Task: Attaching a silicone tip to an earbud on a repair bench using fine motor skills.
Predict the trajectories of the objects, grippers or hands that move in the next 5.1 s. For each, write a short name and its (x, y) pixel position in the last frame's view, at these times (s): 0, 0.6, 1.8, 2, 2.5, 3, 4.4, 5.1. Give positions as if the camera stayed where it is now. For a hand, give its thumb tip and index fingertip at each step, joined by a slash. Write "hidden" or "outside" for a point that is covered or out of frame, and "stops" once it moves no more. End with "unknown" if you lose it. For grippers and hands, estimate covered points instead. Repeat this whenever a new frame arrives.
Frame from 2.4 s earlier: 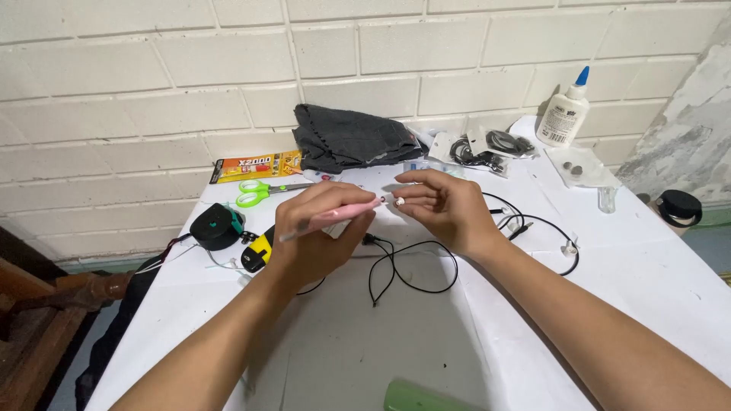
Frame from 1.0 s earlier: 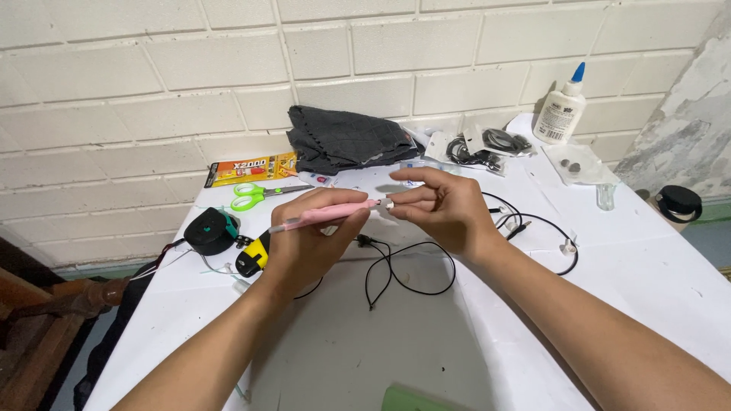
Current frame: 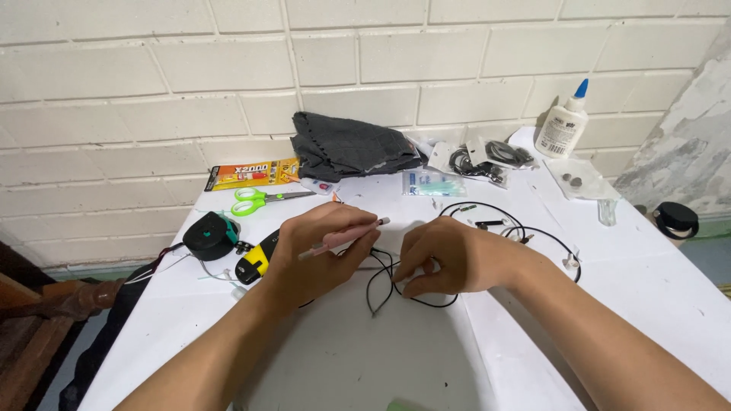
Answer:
pink pen-style craft knife: (344, 236) (336, 233) (346, 256) (348, 255) (358, 263) (362, 266) (372, 283) (373, 291)
small white earbud piece: hidden (408, 222) (408, 210) (410, 211) (414, 212) (415, 215) (431, 216) (442, 218)
left hand: (376, 228)/(384, 219) (375, 225)/(383, 215) (390, 238)/(390, 212) (391, 242)/(391, 216) (399, 254)/(399, 226) (405, 263)/(403, 234) (411, 270)/(418, 244) (413, 288)/(422, 255)
right hand: (405, 293)/(396, 284) (412, 230)/(404, 212) (412, 217)/(406, 199) (415, 218)/(407, 201) (421, 214)/(405, 200) (422, 215)/(412, 205) (441, 210)/(428, 192) (435, 239)/(421, 216)

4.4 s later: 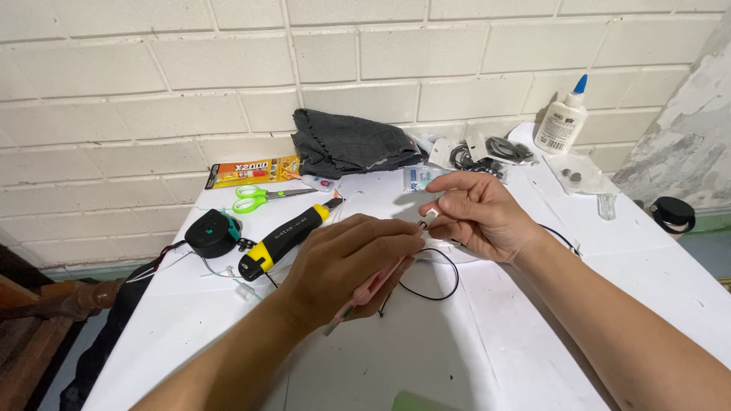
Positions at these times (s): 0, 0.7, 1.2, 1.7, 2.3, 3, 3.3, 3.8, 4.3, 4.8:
pink pen-style craft knife: (375, 281) (376, 289) (375, 282) (376, 291) (375, 286) (374, 286) (374, 288) (376, 286) (368, 275) (368, 255)
small white earbud piece: (432, 213) (443, 216) (439, 206) (441, 217) (442, 213) (441, 210) (440, 210) (439, 216) (437, 202) (445, 191)
left hand: (414, 267)/(420, 242) (416, 286)/(424, 253) (413, 270)/(427, 247) (421, 277)/(429, 254) (416, 270)/(427, 252) (418, 274)/(431, 258) (419, 273)/(426, 254) (409, 281)/(428, 258) (405, 273)/(412, 237) (389, 251)/(397, 231)
right hand: (442, 207)/(429, 189) (436, 236)/(422, 214) (449, 209)/(433, 205) (445, 224)/(431, 217) (452, 207)/(436, 206) (448, 204)/(439, 206) (448, 208)/(436, 205) (447, 216)/(439, 209) (446, 206)/(432, 196) (446, 191)/(438, 184)

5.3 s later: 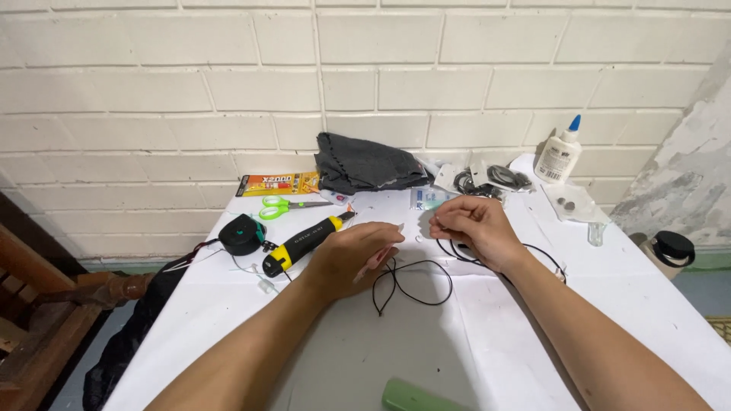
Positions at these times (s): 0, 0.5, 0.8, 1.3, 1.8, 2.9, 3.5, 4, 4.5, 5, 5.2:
pink pen-style craft knife: (376, 258) (387, 270) (373, 262) (365, 241) (366, 247) (363, 255) (408, 285) stops
small white earbud piece: (441, 214) (436, 218) (412, 237) (408, 234) (419, 222) (414, 224) (421, 213) (415, 215) stops
left hand: (391, 254)/(400, 240) (417, 255)/(427, 238) (405, 254)/(412, 238) (395, 243)/(400, 241) (394, 239)/(401, 235) (390, 242)/(399, 236) (421, 215)/(417, 205) (414, 221)/(410, 215) (414, 215)/(410, 212) (408, 216)/(393, 202) (412, 220)/(396, 203)
right hand: (439, 219)/(434, 212) (441, 220)/(432, 211) (410, 238)/(398, 233) (409, 238)/(396, 235) (422, 227)/(410, 214) (411, 239)/(412, 218) (418, 225)/(421, 207) (420, 216)/(416, 194) (422, 212)/(445, 184) (418, 215)/(444, 177) (419, 218)/(444, 175)

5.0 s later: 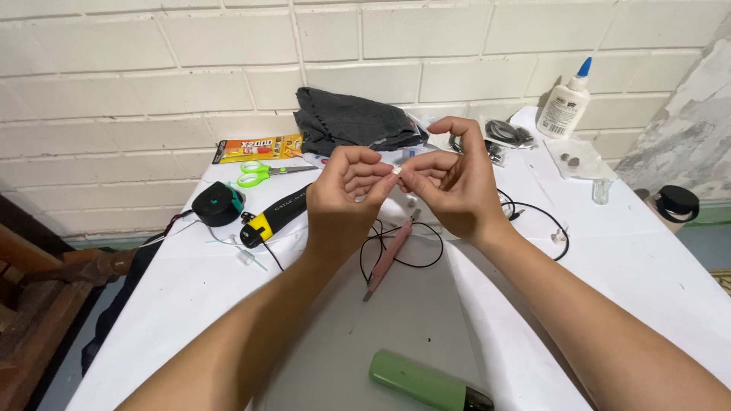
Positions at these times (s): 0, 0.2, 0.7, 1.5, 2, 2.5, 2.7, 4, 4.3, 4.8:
pink pen-style craft knife: (391, 251) (391, 251) (391, 251) (391, 251) (391, 251) (391, 251) (391, 251) (377, 192) stops
small white earbud piece: (396, 170) (399, 173) (398, 178) (394, 177) (397, 178) (399, 184) (402, 182) (434, 166) stops
left hand: (392, 175)/(375, 160) (396, 180)/(379, 161) (388, 178)/(381, 171) (389, 181)/(374, 177) (390, 181)/(382, 183) (401, 187)/(403, 172) (398, 184)/(400, 176) (389, 187)/(392, 181) stops
right hand: (404, 174)/(433, 130) (405, 178)/(433, 128) (404, 183)/(433, 134) (401, 180)/(401, 171) (407, 181)/(406, 161) (405, 187)/(408, 150) (406, 184)/(406, 155) (441, 169)/(435, 160) stops

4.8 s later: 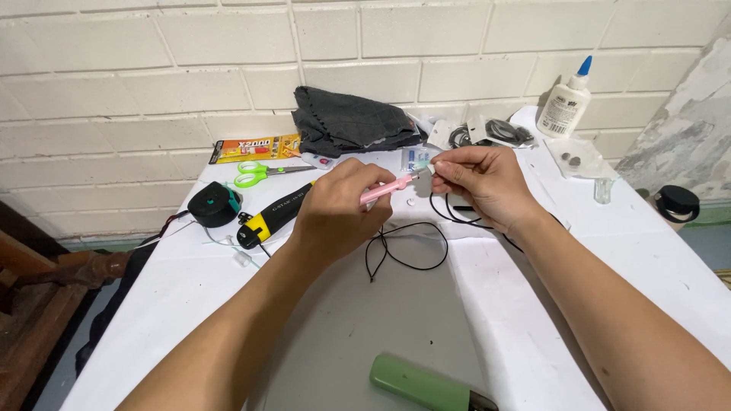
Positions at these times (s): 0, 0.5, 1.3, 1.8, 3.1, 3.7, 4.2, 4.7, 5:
pink pen-style craft knife: (376, 193) (378, 196) (385, 195) (368, 193) (369, 193) (362, 186) stops
small white earbud piece: (431, 168) (434, 173) (418, 174) (407, 183) (404, 184) (407, 175) (403, 175) stops
left hand: (390, 187)/(392, 181) (391, 190)/(394, 185) (390, 194)/(410, 175) (395, 184)/(393, 185) (393, 182)/(393, 181) (383, 177)/(383, 173) stops
right hand: (439, 165)/(435, 161) (428, 182)/(427, 167) (421, 178)/(420, 174) (414, 186)/(407, 170) (405, 169)/(409, 200) (412, 166)/(403, 188) (401, 185)/(398, 168) (409, 178)/(395, 160) (404, 178)/(398, 159)

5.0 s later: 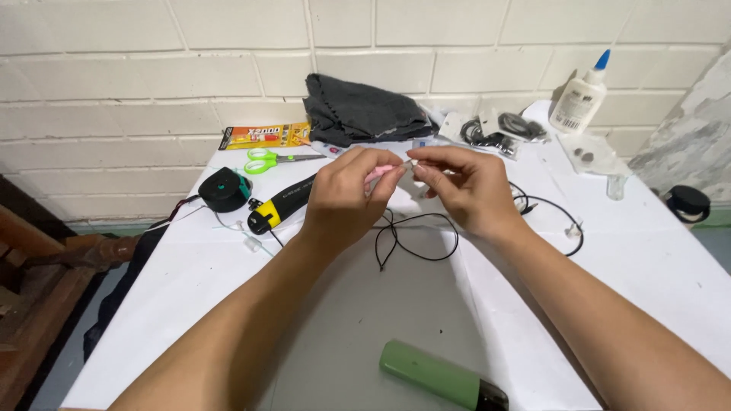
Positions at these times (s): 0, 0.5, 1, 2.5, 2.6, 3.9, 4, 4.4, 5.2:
right hand: (417, 169)/(411, 149) (419, 170)/(413, 152) (417, 165)/(416, 151) (414, 172)/(405, 181) (414, 172)/(404, 182) (411, 175)/(408, 167) (416, 175)/(411, 171) (420, 168)/(414, 185) (413, 171)/(415, 162)

